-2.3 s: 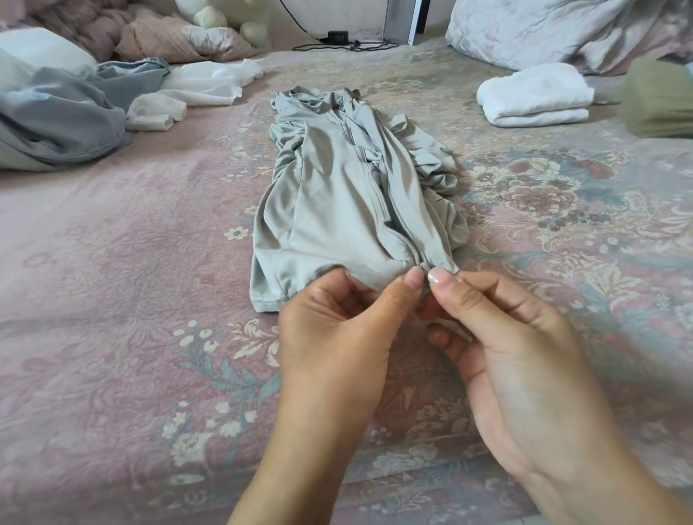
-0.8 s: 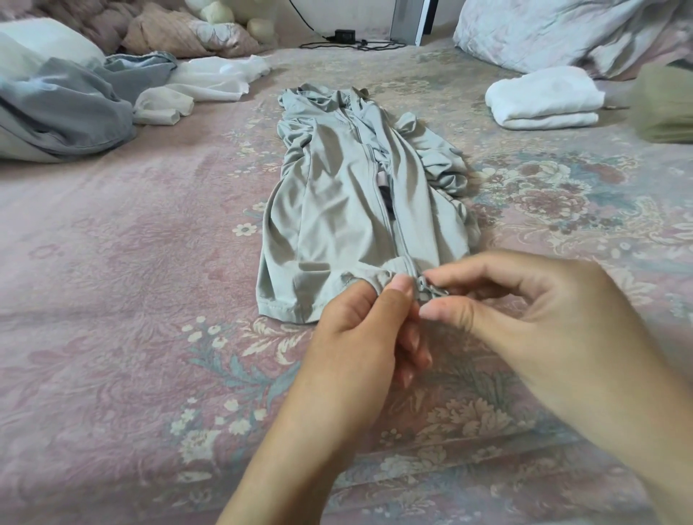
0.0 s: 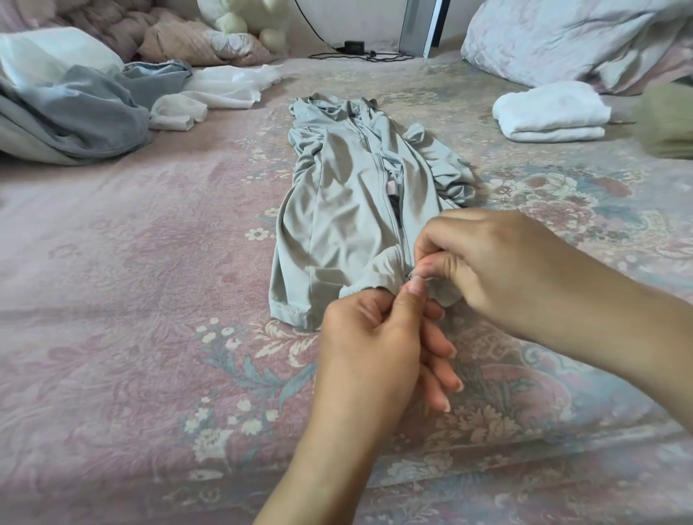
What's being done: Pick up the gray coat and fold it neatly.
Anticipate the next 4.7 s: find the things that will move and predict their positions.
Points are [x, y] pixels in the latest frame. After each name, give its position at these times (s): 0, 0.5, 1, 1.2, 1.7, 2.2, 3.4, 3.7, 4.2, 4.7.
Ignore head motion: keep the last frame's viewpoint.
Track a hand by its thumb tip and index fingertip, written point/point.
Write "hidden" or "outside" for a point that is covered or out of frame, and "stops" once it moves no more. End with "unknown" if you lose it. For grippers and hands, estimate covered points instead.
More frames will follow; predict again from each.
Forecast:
gray hooded zip-up coat: [368, 193] [364, 194] [373, 197] [373, 200] [374, 205] [375, 203] [371, 197] [371, 197] [369, 199] [370, 174]
left hand: [426, 278]/[442, 322] [390, 274]/[424, 330] [512, 294]/[479, 353] [481, 338]/[470, 250] [445, 220]/[441, 231] [424, 231]/[422, 197] [391, 186]/[373, 180] [389, 193]/[373, 178] [385, 198]/[371, 185] [394, 142]/[375, 146]
right hand: [414, 262]/[424, 272] [385, 276]/[403, 294] [420, 230]/[423, 228] [413, 235]/[420, 232] [389, 159]/[392, 156] [382, 114]/[384, 116] [406, 144]/[418, 133] [411, 137]/[421, 125] [420, 132]/[428, 139] [492, 92]/[496, 87]

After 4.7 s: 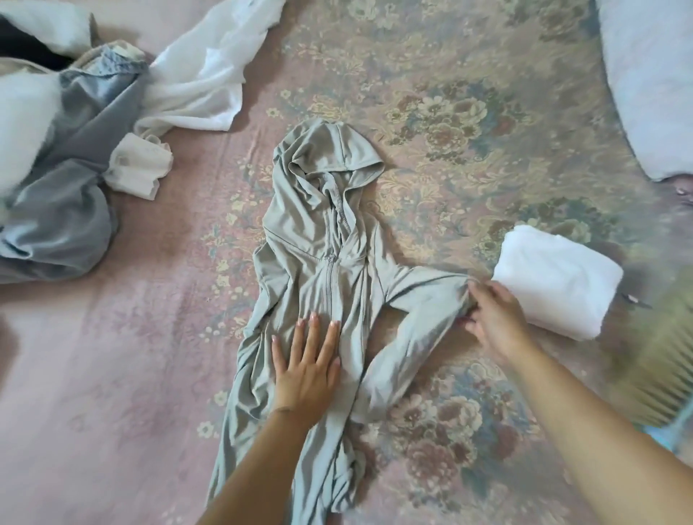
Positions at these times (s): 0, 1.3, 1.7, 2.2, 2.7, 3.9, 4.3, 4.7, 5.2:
gray hooded zip-up coat: [330, 308] [347, 328] [351, 327] [378, 324] [372, 322] [365, 294] [362, 317] [359, 333] [365, 337]
left hand: [334, 356]/[329, 318] [302, 420]/[295, 390] [251, 414]/[248, 418] [254, 424]/[245, 426] [258, 419]/[245, 389] [288, 373]/[263, 356] [221, 478]/[213, 472] outside/[208, 519] outside
right hand: [481, 278]/[481, 286] [578, 315]/[581, 306] [378, 441]/[384, 461] [488, 414]/[488, 428] [431, 429]/[429, 418] [468, 368]/[467, 337] [508, 420]/[508, 391] [447, 481]/[449, 426] [524, 487]/[516, 460]

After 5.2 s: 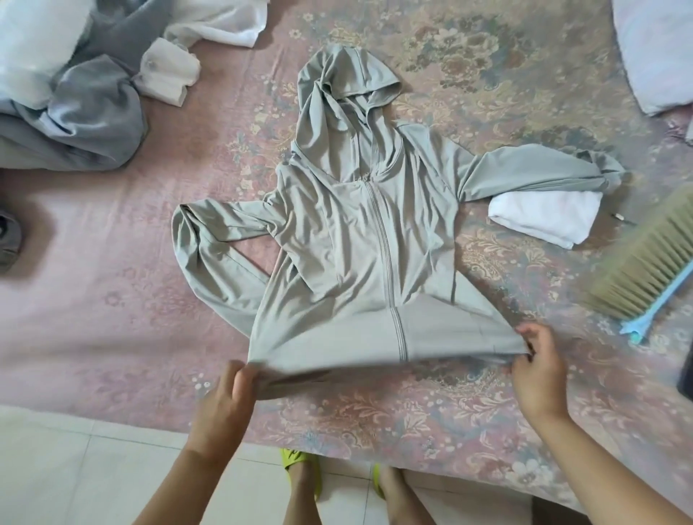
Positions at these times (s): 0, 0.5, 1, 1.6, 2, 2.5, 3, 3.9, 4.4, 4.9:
gray hooded zip-up coat: [374, 249] [362, 263] [369, 273] [374, 279] [367, 278] [367, 278] [367, 278] [364, 205] [367, 187] [370, 163]
left hand: [248, 394]/[250, 383] [231, 415]/[238, 391] [251, 432]/[261, 407] [252, 453]/[278, 423] [349, 397]/[357, 356] [332, 316]/[326, 280] [336, 166]/[332, 140] [296, 5]/outside [341, 33]/[339, 10] [341, 16]/outside
right hand: [512, 360]/[506, 335] [524, 371]/[528, 357] [515, 425]/[501, 398] [509, 441]/[477, 409] [377, 396]/[374, 354] [345, 317]/[364, 279] [383, 206]/[384, 176] outside [362, 24]/[369, 3] [360, 4]/outside

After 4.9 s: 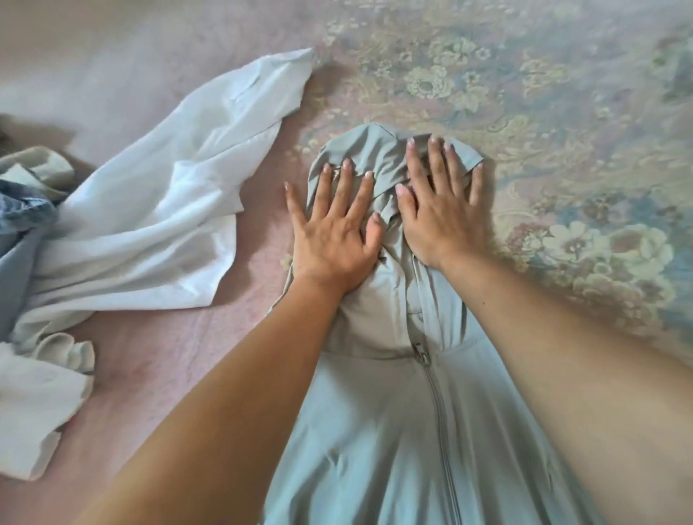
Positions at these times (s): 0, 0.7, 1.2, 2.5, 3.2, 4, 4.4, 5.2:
gray hooded zip-up coat: [433, 433] [431, 491] [431, 491] outside outside hidden hidden hidden
left hand: [369, 216]/[361, 175] outside outside outside outside outside unknown
right hand: [401, 188]/[412, 144] [453, 473]/[479, 410] outside outside outside outside unknown

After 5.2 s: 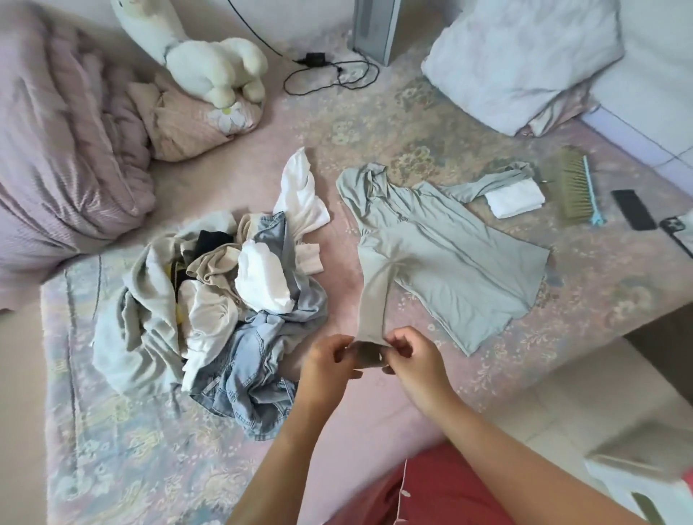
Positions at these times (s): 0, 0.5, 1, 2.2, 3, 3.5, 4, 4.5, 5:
gray hooded zip-up coat: [444, 251] [433, 248] [427, 248] [445, 245] [442, 253] [438, 251] [436, 261] [441, 247] [442, 248]
left hand: [350, 352]/[361, 348] [294, 362]/[297, 353] [279, 371]/[296, 354] [436, 237]/[422, 226] [390, 241]/[382, 244] [373, 248]/[371, 251] [405, 236]/[396, 239] [417, 240]/[406, 244] [401, 222]/[410, 228]
right hand: [386, 349]/[385, 345] [344, 364]/[337, 346] [323, 377]/[321, 368] [481, 151]/[472, 151] [472, 176]/[479, 180] [481, 169]/[482, 169] [482, 172]/[480, 172] [482, 170]/[477, 167] [449, 207]/[440, 204]

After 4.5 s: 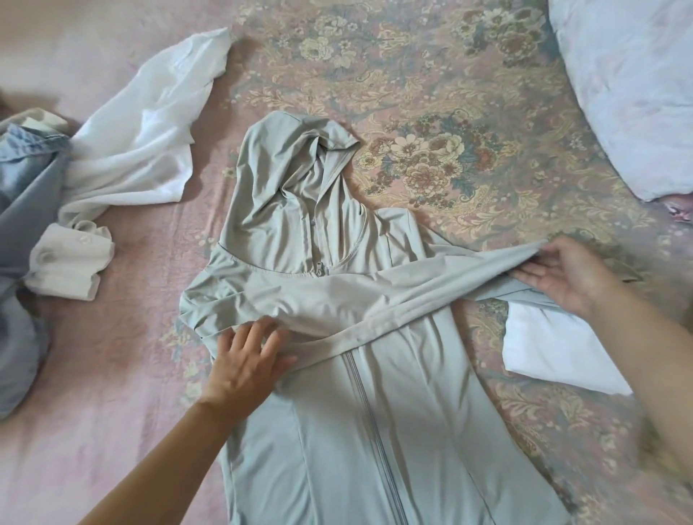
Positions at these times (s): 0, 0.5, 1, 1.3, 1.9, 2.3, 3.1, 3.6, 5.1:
gray hooded zip-up coat: [352, 368] [352, 370] [351, 373] [350, 373] [350, 379] [342, 374] [363, 362] [364, 386] [370, 377]
left hand: [295, 341]/[285, 325] [296, 278]/[316, 295] [330, 296]/[329, 306] [311, 285]/[314, 296] [403, 332]/[391, 291] [430, 325]/[400, 287] [439, 300]/[454, 302] [330, 331]/[347, 327] [266, 395]/[247, 368]
right hand: [533, 249]/[525, 240] [410, 299]/[395, 281] [414, 252]/[425, 253] [408, 254]/[414, 263] [629, 268]/[646, 265] [608, 286]/[606, 292] [642, 243]/[651, 228] [425, 375]/[415, 354] [468, 265]/[465, 268]

